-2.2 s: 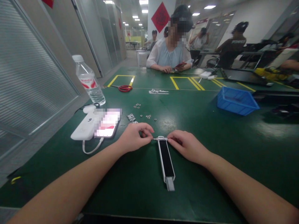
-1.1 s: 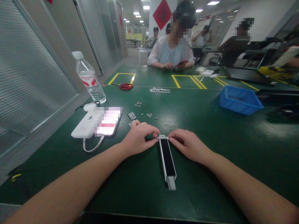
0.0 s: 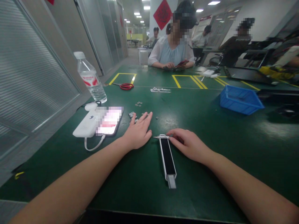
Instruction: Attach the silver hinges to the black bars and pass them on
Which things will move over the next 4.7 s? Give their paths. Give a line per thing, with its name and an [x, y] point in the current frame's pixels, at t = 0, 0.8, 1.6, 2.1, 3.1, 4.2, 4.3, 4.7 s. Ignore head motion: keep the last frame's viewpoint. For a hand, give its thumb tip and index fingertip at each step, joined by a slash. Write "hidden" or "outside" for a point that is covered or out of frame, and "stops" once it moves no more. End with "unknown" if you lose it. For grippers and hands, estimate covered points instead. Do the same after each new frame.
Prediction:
small silver nut: hidden hidden [169, 142] hidden hidden [182, 129] stops
left hand: [150, 130]/[153, 114] [152, 128]/[154, 118] [170, 143]/[163, 128] [156, 135]/[158, 132] [154, 131]/[157, 133] [155, 136]/[156, 138] stops
right hand: [170, 138]/[166, 137] [173, 135]/[170, 131] [173, 142]/[168, 141] [175, 132]/[173, 134] [176, 121]/[175, 110] [184, 130]/[182, 131] stops

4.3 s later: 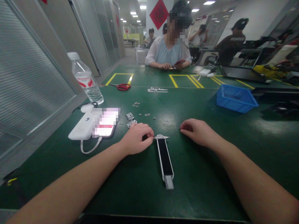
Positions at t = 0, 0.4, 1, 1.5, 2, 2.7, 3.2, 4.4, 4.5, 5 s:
small silver nut: [180, 130] [180, 131] [171, 137] [169, 136] [167, 136] stops
left hand: [152, 138]/[152, 140] [152, 138]/[152, 141] [152, 139]/[153, 140] [152, 139]/[153, 141] [152, 139]/[153, 141] [152, 139]/[153, 141] [152, 140]/[154, 140] [154, 141]/[155, 137] [150, 137]/[154, 133] [146, 128]/[149, 111]
right hand: [182, 130]/[181, 131] [181, 131]/[180, 132] [171, 139]/[171, 134] [169, 138]/[168, 138] [168, 140]/[167, 138] [166, 138]/[164, 135] [166, 141]/[165, 138] stops

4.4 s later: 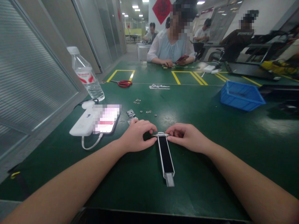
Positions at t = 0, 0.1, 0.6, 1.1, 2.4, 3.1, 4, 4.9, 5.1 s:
small silver nut: [147, 112] [147, 112] hidden hidden [149, 132] [152, 135] stops
left hand: [155, 138]/[156, 134] [151, 134]/[155, 130] [147, 125]/[150, 107] [147, 126]/[151, 114] [147, 131]/[148, 133] [150, 136]/[151, 136] [152, 137]/[153, 136] stops

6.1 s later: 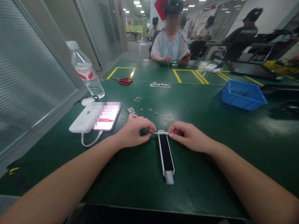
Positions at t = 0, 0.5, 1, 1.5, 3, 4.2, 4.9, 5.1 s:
left hand: [150, 134]/[154, 133] [152, 135]/[154, 133] [152, 136]/[154, 135] [152, 136]/[153, 135] [155, 135]/[154, 135] [155, 137]/[155, 120] [157, 137]/[154, 107] [157, 137]/[154, 108]

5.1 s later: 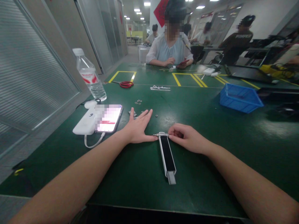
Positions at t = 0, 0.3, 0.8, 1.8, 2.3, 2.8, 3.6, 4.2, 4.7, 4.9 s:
small silver nut: hidden hidden hidden hidden hidden [164, 140] [168, 135] stops
left hand: [158, 138]/[154, 111] [158, 138]/[155, 113] [151, 127]/[155, 119] [148, 126]/[151, 129] [150, 126]/[150, 127] [164, 139]/[167, 137] [164, 139]/[165, 136] [153, 136]/[157, 136] stops
right hand: [169, 137]/[170, 139] [169, 136]/[169, 139] [169, 136]/[169, 138] [170, 134]/[168, 135] [170, 134]/[166, 133] [165, 143]/[166, 144] [170, 138]/[170, 138] [172, 136]/[170, 135] stops

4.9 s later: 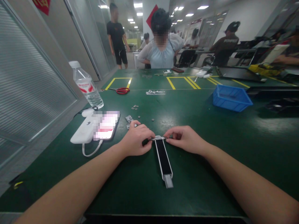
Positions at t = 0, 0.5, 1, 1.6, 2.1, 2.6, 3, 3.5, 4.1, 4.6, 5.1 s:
silver hinge plate: [128, 127] [128, 127] [128, 127] [128, 127] [128, 127] [128, 127] [128, 127] [135, 129] [141, 141] [141, 140] [144, 141]
left hand: [150, 141]/[154, 141] [150, 142]/[154, 141] [150, 141]/[154, 141] [150, 142]/[154, 142] [150, 142]/[154, 141] [138, 128]/[143, 117] [130, 125]/[133, 114] [129, 128]/[136, 121] [142, 137]/[147, 133] [145, 145]/[149, 135] [147, 148]/[153, 133]

